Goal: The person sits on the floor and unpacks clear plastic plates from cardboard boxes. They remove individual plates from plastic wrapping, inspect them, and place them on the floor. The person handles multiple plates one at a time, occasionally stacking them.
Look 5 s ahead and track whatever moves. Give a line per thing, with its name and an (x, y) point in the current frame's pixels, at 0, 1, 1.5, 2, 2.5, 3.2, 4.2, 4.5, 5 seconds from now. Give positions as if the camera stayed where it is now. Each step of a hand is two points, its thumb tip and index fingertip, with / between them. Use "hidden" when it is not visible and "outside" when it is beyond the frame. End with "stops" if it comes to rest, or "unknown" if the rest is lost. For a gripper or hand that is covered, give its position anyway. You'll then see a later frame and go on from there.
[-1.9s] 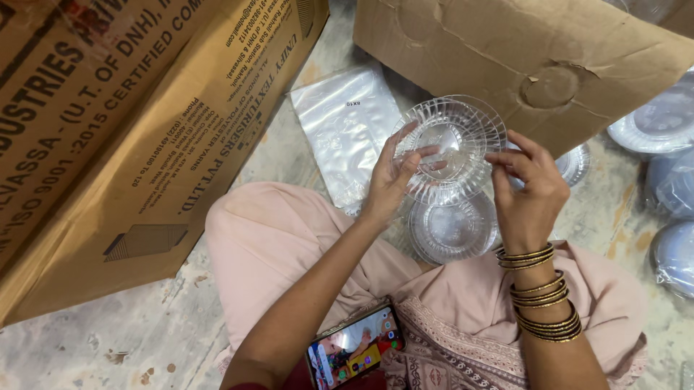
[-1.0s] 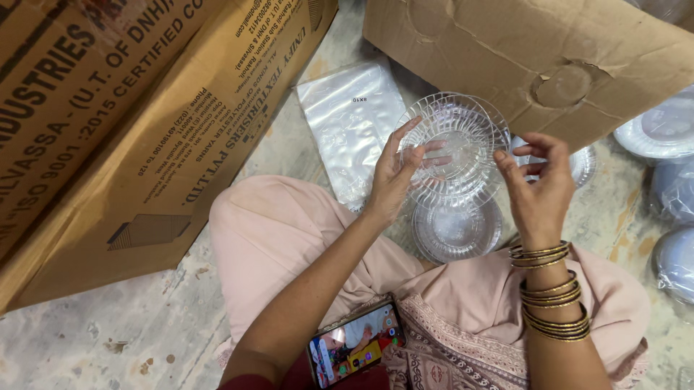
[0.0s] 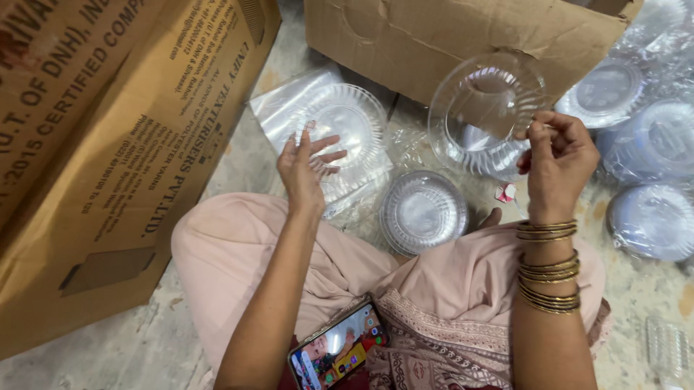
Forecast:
clear fluted plastic plate: (488, 114) (519, 130) hidden hidden hidden hidden hidden hidden hidden
clear fluted plastic plate: (337, 130) (339, 133) (360, 126) (392, 151) (350, 137) (341, 142) (331, 121) (335, 122) (337, 121)
small thin metal blade: hidden hidden (516, 197) (523, 196) (529, 195) (535, 144) (391, 112) stops
left hand: (305, 130)/(312, 124) (306, 121)/(316, 114) (344, 114)/(346, 112) (369, 137)/(373, 132) (333, 129)/(323, 114) (314, 108)/(314, 115) (310, 107)/(305, 107) (309, 106)/(305, 109) (316, 113)/(284, 88)
right hand: (538, 122)/(537, 120) (575, 148)/(570, 133) (510, 241)/(510, 232) (530, 207)/(535, 203) (538, 208)/(542, 202) (527, 161)/(524, 149) (382, 117)/(383, 101) stops

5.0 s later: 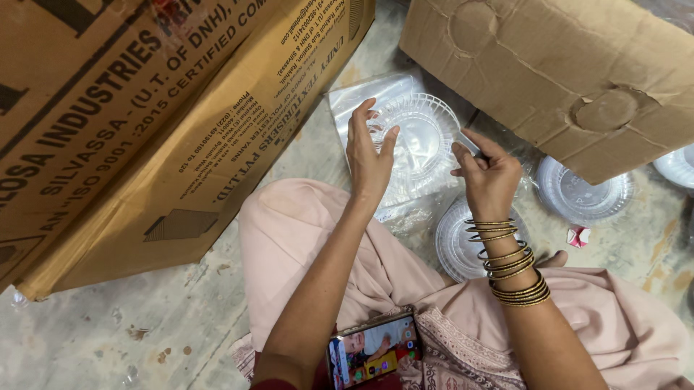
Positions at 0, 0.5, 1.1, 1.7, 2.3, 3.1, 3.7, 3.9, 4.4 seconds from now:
clear fluted plastic plate: (415, 141) (410, 141) (431, 140) (442, 160) (449, 162) (444, 157) (433, 170) (430, 166) (439, 178)
small thin metal blade: (468, 144) (455, 152) (493, 128) (507, 150) (517, 155) (515, 151) hidden hidden hidden
left hand: (396, 130)/(372, 100) (389, 127)/(366, 95) (389, 121)/(407, 119) (401, 127)/(422, 131) (408, 130)/(428, 135) (405, 126)/(427, 132) (406, 138)/(422, 145) (406, 142)/(420, 143) (414, 146)/(427, 148)
right hand: (458, 147)/(464, 132) (450, 155)/(459, 129) (484, 137)/(481, 139) (515, 154)/(507, 142) (530, 153)/(524, 154) (520, 160)/(522, 149) (494, 170)/(496, 155) (501, 169)/(495, 175) (516, 170)/(506, 179)

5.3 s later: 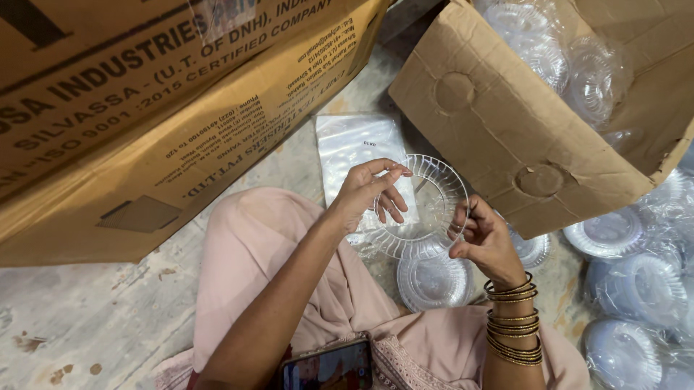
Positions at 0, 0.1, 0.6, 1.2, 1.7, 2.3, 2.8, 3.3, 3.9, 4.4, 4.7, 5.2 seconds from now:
clear fluted plastic plate: (416, 206) (417, 207) (411, 208) (414, 203) (408, 202) (407, 204) (408, 207) (409, 206) (404, 247) (406, 246) stops
left hand: (397, 170)/(407, 176) (396, 170)/(406, 175) (392, 168)/(404, 176) (391, 166)/(403, 172) (387, 166)/(399, 173) (388, 167)/(400, 174) (388, 168)/(400, 175) (388, 168)/(400, 175) (407, 201)/(412, 211) stops
right hand: (447, 253)/(459, 217) (445, 252)/(459, 221) (441, 246)/(460, 232) (438, 254)/(456, 220) (430, 243)/(455, 240) (427, 247)/(458, 234) (429, 255)/(453, 232) (430, 252)/(454, 233) (452, 279)/(455, 236) (443, 285)/(467, 252) (444, 271)/(472, 254) (443, 282)/(462, 240)

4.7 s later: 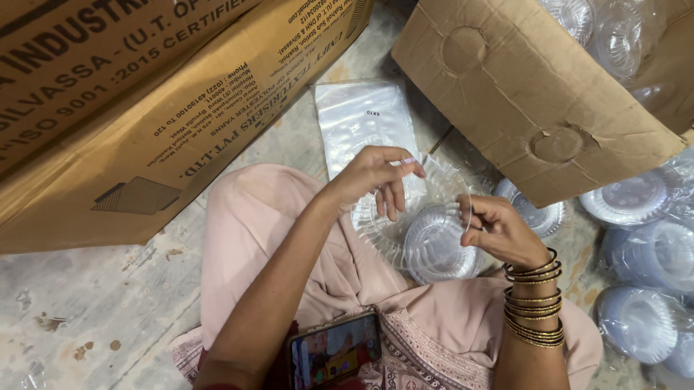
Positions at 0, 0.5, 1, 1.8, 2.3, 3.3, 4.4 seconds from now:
clear fluted plastic plate: (413, 212) (413, 213) (408, 196) (407, 175) (429, 168) (385, 176) (469, 159)
small thin metal blade: hidden hidden hidden hidden hidden (511, 184) (541, 167)
left hand: (411, 164)/(419, 176) (412, 166)/(420, 178) (402, 153)/(411, 162) (389, 135)/(400, 144) (386, 128)/(416, 135) (372, 160)/(374, 149) (409, 154)/(425, 150)
right hand: (453, 242)/(483, 223) (452, 252)/(472, 209) (451, 225)/(481, 221) (442, 215)/(466, 216) (482, 169)/(474, 177) (492, 190)/(499, 188) (523, 161)/(505, 156)

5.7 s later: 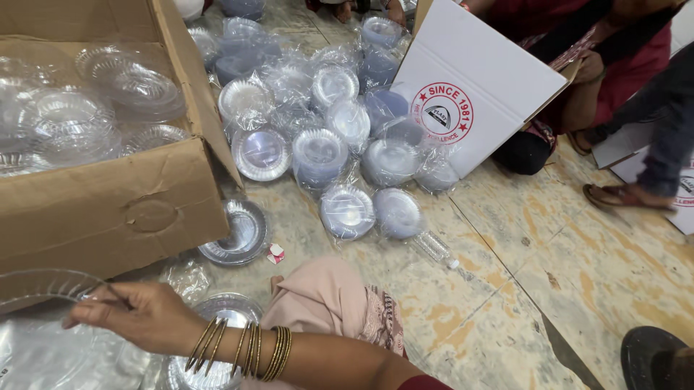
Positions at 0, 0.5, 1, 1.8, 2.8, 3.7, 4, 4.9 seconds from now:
clear fluted plastic plate: (49, 298) (86, 327) (92, 324) (104, 350) (226, 338) hidden hidden hidden
stack of clear plastic plates: (217, 344) (217, 344) (217, 344) (217, 344) (217, 344) (201, 330) (191, 337) (215, 349)
small thin metal blade: (117, 296) hidden hidden hidden hidden (66, 317) (99, 328) outside
crumpled clear plastic wrapper: (186, 277) (186, 277) (186, 277) (186, 277) (186, 277) (186, 277) (186, 277) (150, 273)
left hand: (74, 328)/(71, 342) outside outside/(45, 377) outside/(71, 357) (102, 381)/(115, 367) (241, 321)/(188, 304) (236, 329)/(181, 307) (149, 357)/(51, 356)
right hand: (86, 315)/(81, 323) (119, 300)/(118, 306) (119, 281)/(109, 299) (115, 294)/(114, 299) (207, 275)/(218, 256) (100, 306)/(101, 305) (135, 316)/(122, 310) (155, 242)/(156, 244)

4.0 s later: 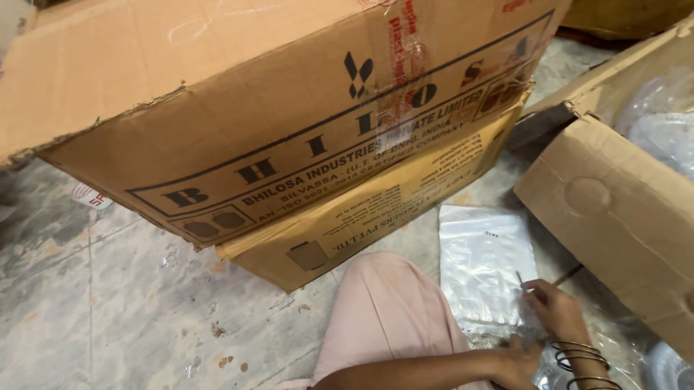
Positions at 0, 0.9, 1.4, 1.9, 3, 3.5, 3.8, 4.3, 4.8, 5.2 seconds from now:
stack of clear plastic plates: (555, 370) outside outside outside (545, 359) (543, 358) (537, 350) (565, 342) (639, 387) outside
small thin metal blade: (520, 281) (499, 305) stops
crumpled clear plastic wrapper: (613, 349) (616, 320) (559, 311) (484, 351) (488, 367) (488, 367) (488, 367) (488, 367) (488, 367) hidden
left hand: outside/(552, 338) (538, 341)/(511, 266) (536, 316)/(506, 254) (494, 326)/(492, 330) (519, 314)/(514, 309) (518, 315)/(506, 301) (512, 308)/(498, 298) (508, 318)/(508, 305) (526, 315)/(516, 318) (489, 376)/(486, 358)
right hand: (527, 297)/(527, 285) (659, 318)/(649, 317) (584, 304)/(582, 297) outside/(618, 379) outside/(575, 338) (548, 385)/(567, 342) (546, 367)/(571, 339) (565, 365)/(594, 342) (645, 389)/outside outside

